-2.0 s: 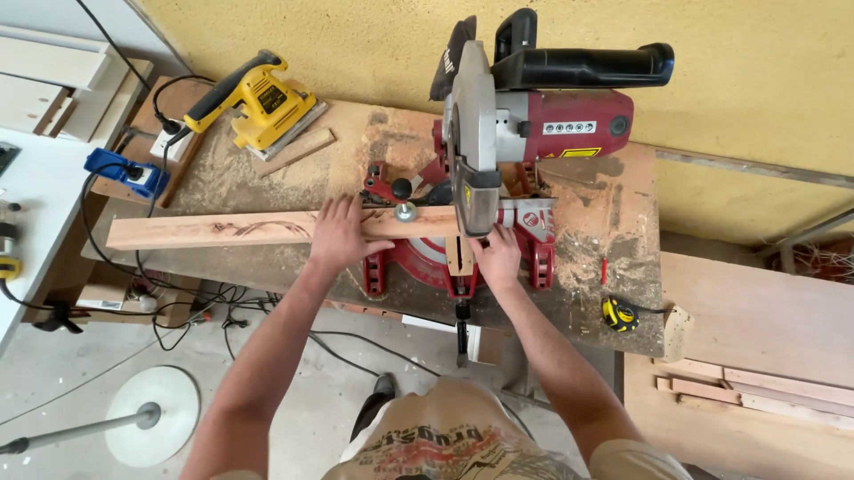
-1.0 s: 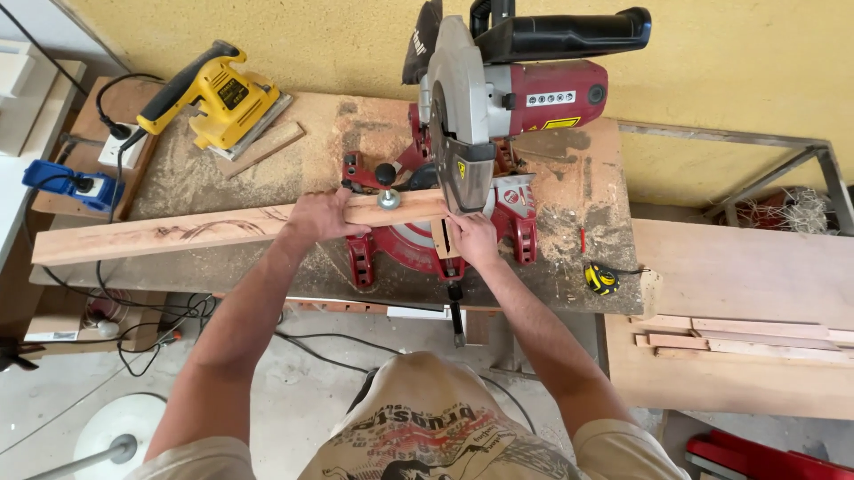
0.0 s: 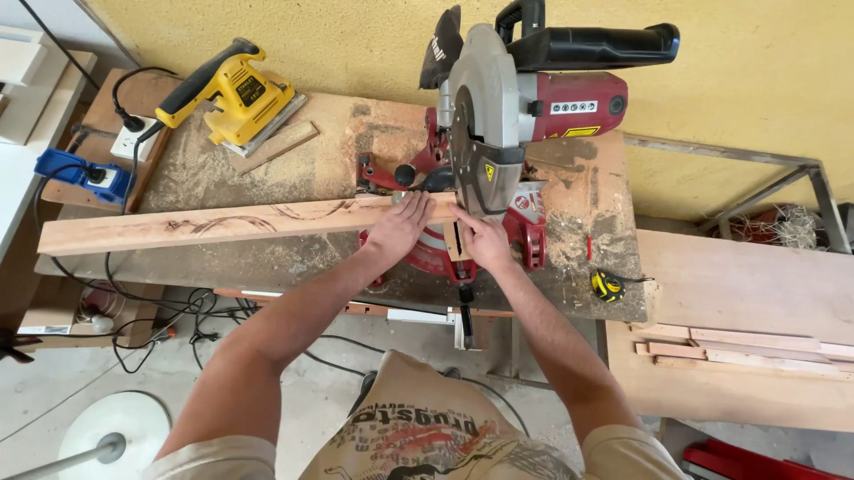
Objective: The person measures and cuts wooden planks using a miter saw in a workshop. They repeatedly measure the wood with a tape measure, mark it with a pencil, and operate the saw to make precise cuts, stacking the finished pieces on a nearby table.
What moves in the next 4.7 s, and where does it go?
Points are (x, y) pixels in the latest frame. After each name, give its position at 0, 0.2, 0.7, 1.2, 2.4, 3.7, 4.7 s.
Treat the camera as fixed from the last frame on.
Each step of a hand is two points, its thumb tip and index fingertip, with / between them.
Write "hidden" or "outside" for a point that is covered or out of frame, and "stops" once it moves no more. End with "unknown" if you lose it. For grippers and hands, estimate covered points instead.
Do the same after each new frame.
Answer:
long wooden plank with dark grain: (251, 223) (242, 221) (237, 224) (222, 221) (229, 224) stops
miter saw head with black handle: (504, 107) (504, 107) (507, 116) (496, 166) (501, 202) (495, 176) (498, 185)
left hand: (419, 225)/(432, 205) (414, 227)/(428, 206) (390, 227)/(429, 205) (387, 228)/(423, 207) (412, 227)/(425, 208) (408, 234)/(420, 215) (423, 215)/(423, 214)
right hand: (463, 226)/(446, 206) (491, 239)/(472, 226) (543, 85)/(547, 68) (526, 199)/(527, 179) (513, 268)/(525, 255) (542, 210)/(557, 197) (528, 244)/(549, 225)

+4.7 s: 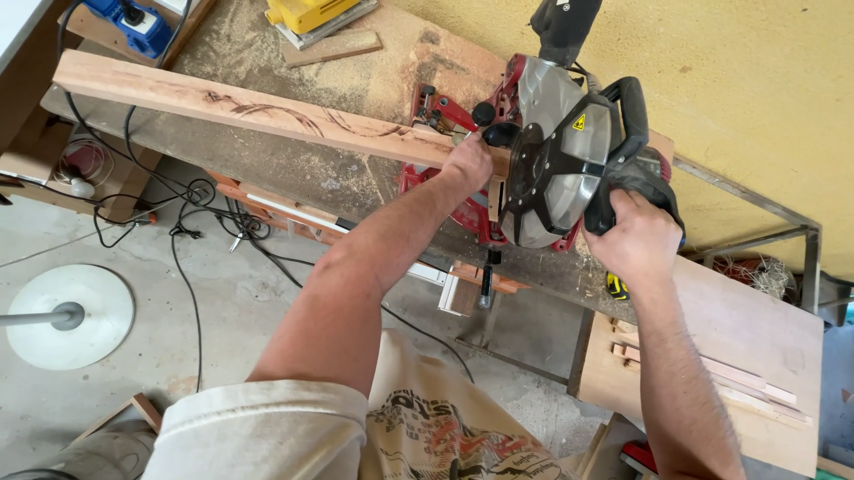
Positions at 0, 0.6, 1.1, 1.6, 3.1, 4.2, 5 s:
long wooden plank with dark grain: (280, 116) (280, 116) (289, 114) (308, 126) (402, 350) outside outside
miter saw head with black handle: (567, 157) (562, 166) (578, 140) (611, 77) (591, 70) stops
left hand: (475, 166)/(473, 166) (472, 167)/(471, 166) (471, 165)/(469, 156) (450, 175)/(490, 148) (319, 294)/(341, 272) outside outside
right hand: (585, 223)/(613, 210) (568, 230)/(591, 222) (618, 191)/(641, 168) (690, 109)/(745, 72) (514, 423)/(518, 422) outside outside

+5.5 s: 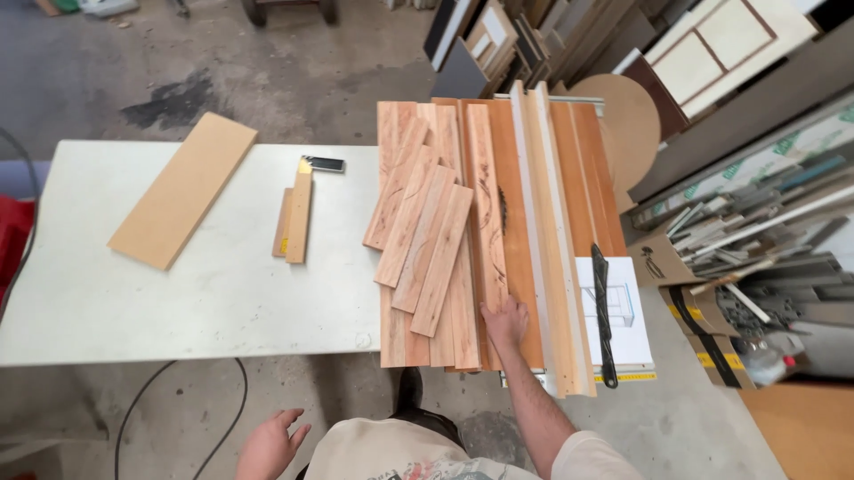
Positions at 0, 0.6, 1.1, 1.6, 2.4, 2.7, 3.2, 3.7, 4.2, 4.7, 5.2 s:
left hand: (305, 425)/(298, 413) outside outside outside outside unknown
right hand: (482, 303)/(504, 303) outside outside outside outside outside outside outside outside outside outside

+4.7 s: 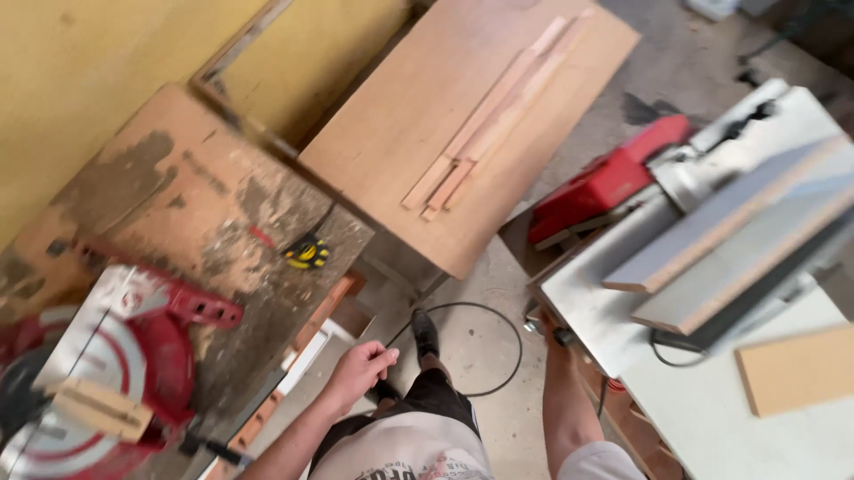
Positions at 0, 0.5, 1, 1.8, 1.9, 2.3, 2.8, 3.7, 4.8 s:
white laminated board: (727, 216) (727, 216) (724, 231) (725, 238) (721, 242) (582, 252) outside outside outside
white laminated board: (754, 260) (754, 260) (743, 264) (750, 255) (751, 260) (605, 261) outside outside outside
left hand: (397, 352)/(391, 368) (589, 300)/(573, 283) (747, 272)/(744, 242) (738, 249)/(725, 236) (737, 236)/(703, 225) (597, 272)/(572, 248) outside outside outside
right hand: (511, 319)/(511, 315) (664, 347)/(668, 341) (741, 254)/(768, 253) (741, 238)/(750, 246) (745, 240)/(756, 249) (633, 287)/(629, 264) outside outside outside

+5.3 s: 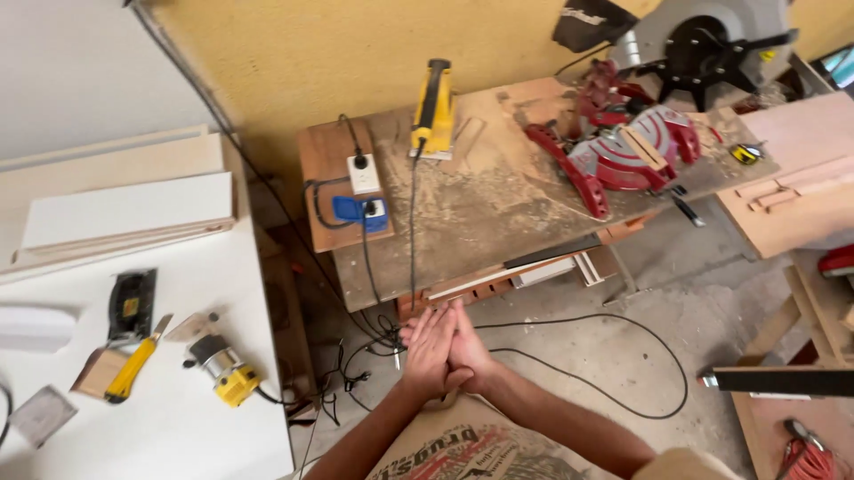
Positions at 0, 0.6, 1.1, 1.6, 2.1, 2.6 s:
yellow and black electric sander: (432, 113) (432, 113) (434, 118) (472, 140) (443, 225) (407, 283)
left hand: (468, 371)/(449, 311) (536, 253)/(534, 263) (435, 115)/(435, 131) (500, 207)/(485, 191) (469, 276)/(458, 274) (435, 339)/(425, 336)
right hand: (459, 299)/(405, 321) (559, 312)/(555, 316) (621, 305)/(627, 323) (556, 138)/(577, 97) (499, 200)/(510, 214) (435, 147)/(443, 157)

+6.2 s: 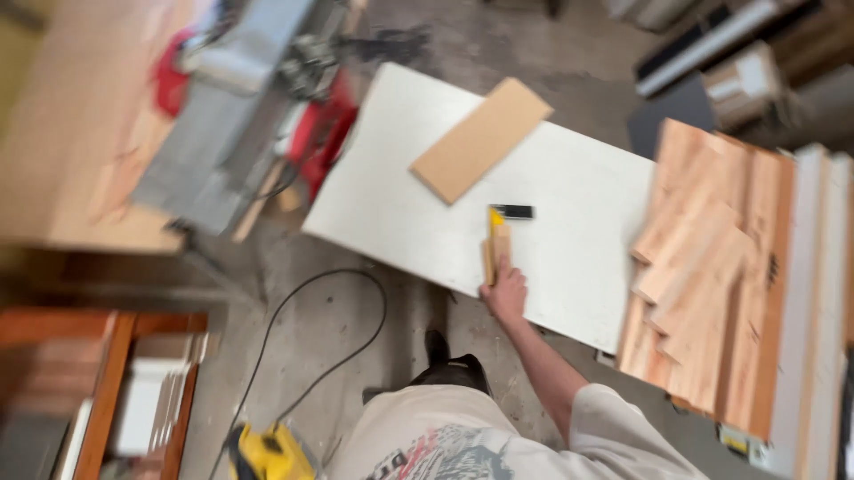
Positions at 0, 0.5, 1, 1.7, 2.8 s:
yellow and black electric sander: (267, 456) outside (67, 409) (148, 177) outside
thin flat wooden strip: (502, 251) (523, 246) stops
left hand: (270, 424)/(244, 425) outside (156, 427)/(138, 423) outside (89, 389)/(88, 375)
right hand: (484, 286)/(505, 255) (334, 352)/(355, 360) (95, 436)/(117, 428) (125, 197)/(135, 194) (51, 350)/(73, 364)

